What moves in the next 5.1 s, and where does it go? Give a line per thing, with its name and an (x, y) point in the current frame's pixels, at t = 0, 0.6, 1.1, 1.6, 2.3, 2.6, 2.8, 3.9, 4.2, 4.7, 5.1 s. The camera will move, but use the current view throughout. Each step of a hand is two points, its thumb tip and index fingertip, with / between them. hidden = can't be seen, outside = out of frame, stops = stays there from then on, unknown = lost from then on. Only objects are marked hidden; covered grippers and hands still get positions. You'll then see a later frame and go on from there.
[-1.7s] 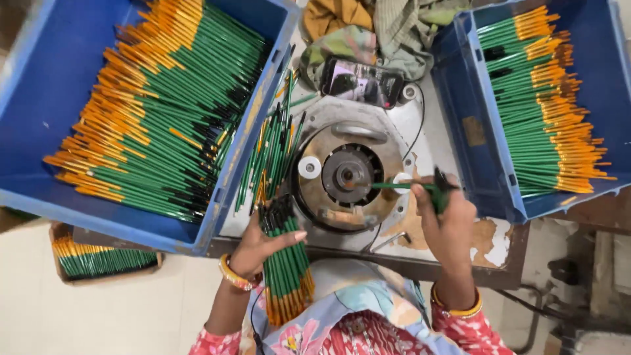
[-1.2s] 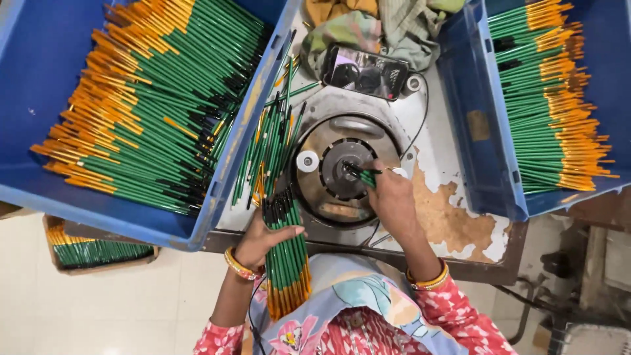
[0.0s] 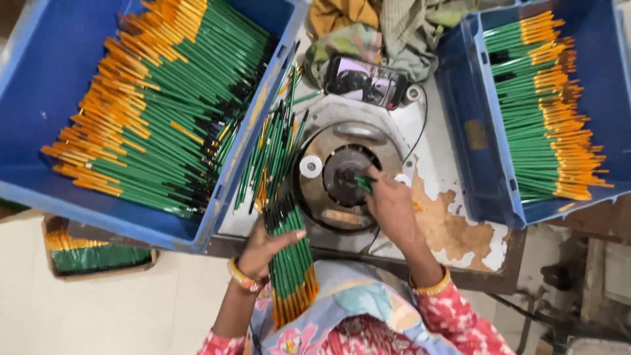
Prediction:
large bundle of green paintbrushes: (290, 261) (291, 255) (291, 248) (285, 249) (295, 257) (281, 250) (289, 255) (292, 254) (297, 251) (291, 255) (290, 254)
small bunch of green paintbrushes: (365, 183) (362, 175) (418, 177) (365, 172) (343, 222) (431, 185) (387, 178) (363, 179) (401, 202) (439, 197) (369, 178)
left hand: (298, 226)/(289, 204) (302, 232)/(294, 205) (307, 233)/(298, 206) (297, 229)/(290, 205) (314, 243)/(306, 216) (297, 224)/(287, 203) (297, 224)/(292, 207) (312, 236)/(292, 201) (319, 240)/(309, 207) (298, 223)/(295, 208) (299, 226)/(295, 217)
right hand: (371, 190)/(372, 172) (364, 183)/(367, 166) (396, 195)/(396, 190) (368, 185)/(368, 163) (348, 223)/(344, 200) (405, 187)/(418, 179) (379, 185)/(393, 171) (363, 191)/(364, 165) (377, 202)/(372, 180) (409, 187)/(420, 175) (367, 183)/(368, 165)

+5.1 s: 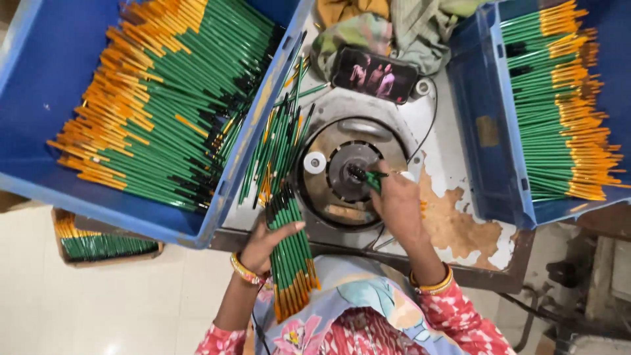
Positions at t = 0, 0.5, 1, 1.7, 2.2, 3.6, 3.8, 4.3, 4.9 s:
small bunch of green paintbrushes: (373, 179) (378, 178) (449, 186) (369, 177) (363, 220) (368, 218) (366, 218) (337, 216) (438, 204)
left hand: (300, 226)/(296, 216) (309, 232)/(301, 207) (304, 229)/(293, 205) (309, 230)/(304, 208) (322, 245)/(316, 210) (320, 245)/(310, 206) (317, 237)/(312, 208) (325, 242)/(325, 206) (306, 224)/(300, 208)
right hand: (371, 185)/(373, 166) (370, 190)/(375, 169) (417, 176)/(428, 174) (366, 183)/(372, 166) (354, 223)/(360, 204) (346, 229)/(356, 210) (358, 217)/(359, 196) (336, 226)/(339, 204) (408, 196)/(420, 184)

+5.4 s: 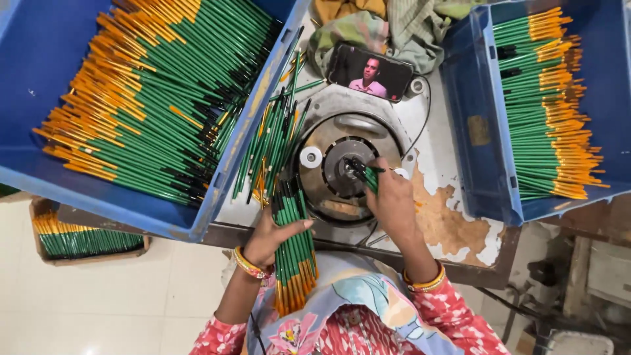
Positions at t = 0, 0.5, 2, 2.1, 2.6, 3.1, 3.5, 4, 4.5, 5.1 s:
large bundle of green paintbrushes: (293, 248) (294, 252) (292, 248) (289, 249) (292, 246) (286, 246) (278, 247) (306, 252) (315, 240) (293, 238)
small bunch of green paintbrushes: (370, 177) (401, 199) (540, 157) (538, 152) hidden hidden hidden hidden hidden hidden
single green paintbrush: hidden hidden hidden hidden (312, 236) (315, 236) (318, 184) hidden hidden hidden
left hand: (307, 225)/(301, 207) (306, 232)/(302, 210) (299, 220)/(299, 202) (297, 224)/(299, 204) (300, 231)/(299, 208) (298, 230)/(293, 208) (287, 229)/(282, 209) (317, 245)/(316, 219) (306, 246)/(309, 222) (305, 219)/(301, 200)
right hand: (368, 187)/(372, 167) (377, 193)/(382, 192) (520, 162)/(526, 143) (513, 165)/(517, 146) (300, 222)/(312, 204) (299, 219)/(314, 212) (302, 165)/(315, 151) (340, 216)/(322, 209) (333, 228)/(333, 200) (302, 239)/(302, 195)

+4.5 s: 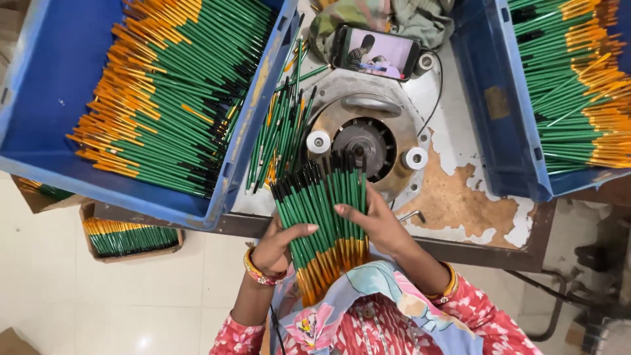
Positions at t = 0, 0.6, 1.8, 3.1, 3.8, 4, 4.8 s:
large bundle of green paintbrushes: (321, 222) (299, 220) (287, 217) (298, 229) (291, 229) (293, 230) (290, 219)
small bunch of green paintbrushes: hidden hidden (426, 140) (323, 204) (371, 155) (370, 157) (437, 151)
left hand: (312, 229)/(315, 204) (310, 201)/(306, 183) (299, 203)/(294, 186) (314, 229)/(308, 203) (300, 208)/(298, 201) (302, 208)/(301, 201) (304, 205)/(299, 192)
right hand: (339, 209)/(339, 182) (306, 221)/(304, 176) (441, 144)/(438, 144) (351, 199)/(357, 187) (369, 169)/(373, 155) (367, 165)/(371, 153) (419, 162)/(413, 152)

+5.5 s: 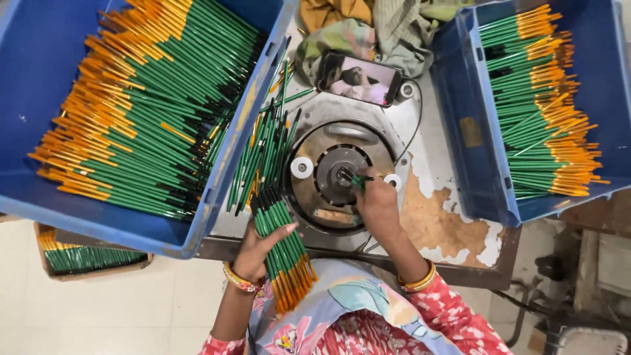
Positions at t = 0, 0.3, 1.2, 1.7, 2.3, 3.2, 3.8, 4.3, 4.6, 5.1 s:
small bunch of green paintbrushes: (359, 181) (367, 174) (358, 176) (356, 177) (429, 191) (365, 174) (426, 202) (358, 179) (358, 176) (422, 174)
right hand: (357, 185)/(360, 173) (360, 182)/(362, 173) (361, 186)/(359, 169) (360, 187)/(356, 169) (403, 186)/(412, 182) (357, 182)/(361, 172) (394, 189)/(400, 181) (356, 186)/(359, 169) (360, 185)/(360, 167) (395, 186)/(395, 181)

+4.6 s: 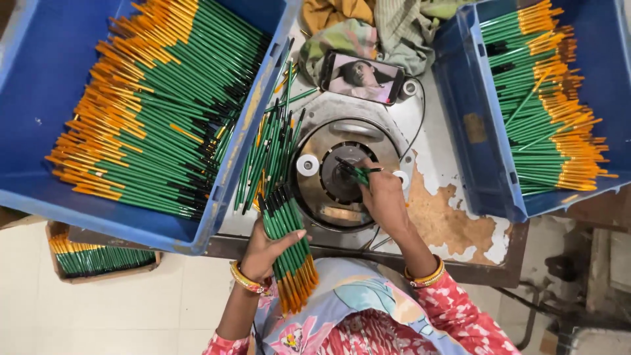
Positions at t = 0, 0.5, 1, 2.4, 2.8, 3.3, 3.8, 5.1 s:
small bunch of green paintbrushes: (361, 176) (425, 172) (364, 179) (359, 182) (359, 176) (421, 174) (361, 180) (361, 187)
right hand: (363, 185)/(363, 167) (398, 185)/(398, 180) (364, 188)/(365, 169) (363, 192)/(366, 169) (362, 187)/(363, 166) (392, 187)/(392, 182) (368, 190)/(364, 171) (364, 194)/(360, 174)

